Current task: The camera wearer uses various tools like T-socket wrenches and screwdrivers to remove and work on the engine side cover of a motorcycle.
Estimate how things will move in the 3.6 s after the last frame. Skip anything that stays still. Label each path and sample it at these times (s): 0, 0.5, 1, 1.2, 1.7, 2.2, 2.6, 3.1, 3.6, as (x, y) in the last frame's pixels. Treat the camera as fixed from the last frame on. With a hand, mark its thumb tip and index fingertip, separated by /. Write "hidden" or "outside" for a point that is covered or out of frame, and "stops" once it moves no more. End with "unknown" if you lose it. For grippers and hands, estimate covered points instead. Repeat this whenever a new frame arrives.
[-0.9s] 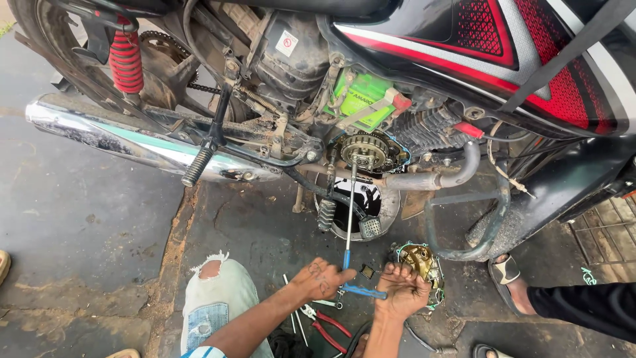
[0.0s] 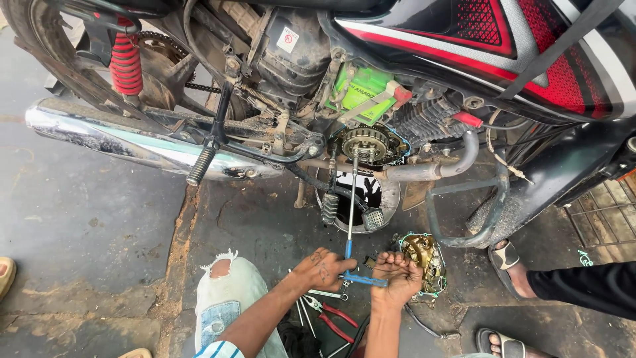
blue-handled T-socket wrench: (351, 227) (349, 225) (339, 220) (350, 222) (366, 223) (355, 240) (300, 275) (283, 256) (297, 264)
left hand: (338, 279)/(348, 265) (335, 275)/(347, 261) (343, 280)/(346, 260) (352, 269)/(352, 257) (370, 278)/(384, 239) (346, 294)/(357, 266) (300, 323)/(293, 295) (296, 282)/(285, 271) (363, 286)/(370, 269)
right hand: (413, 262)/(404, 267) (410, 257)/(403, 264) (396, 246)/(382, 248) (393, 253)/(381, 255) (373, 273)/(367, 253) (345, 273)/(340, 271) (311, 287)/(299, 299) (311, 329)/(318, 326) (363, 308)/(372, 300)

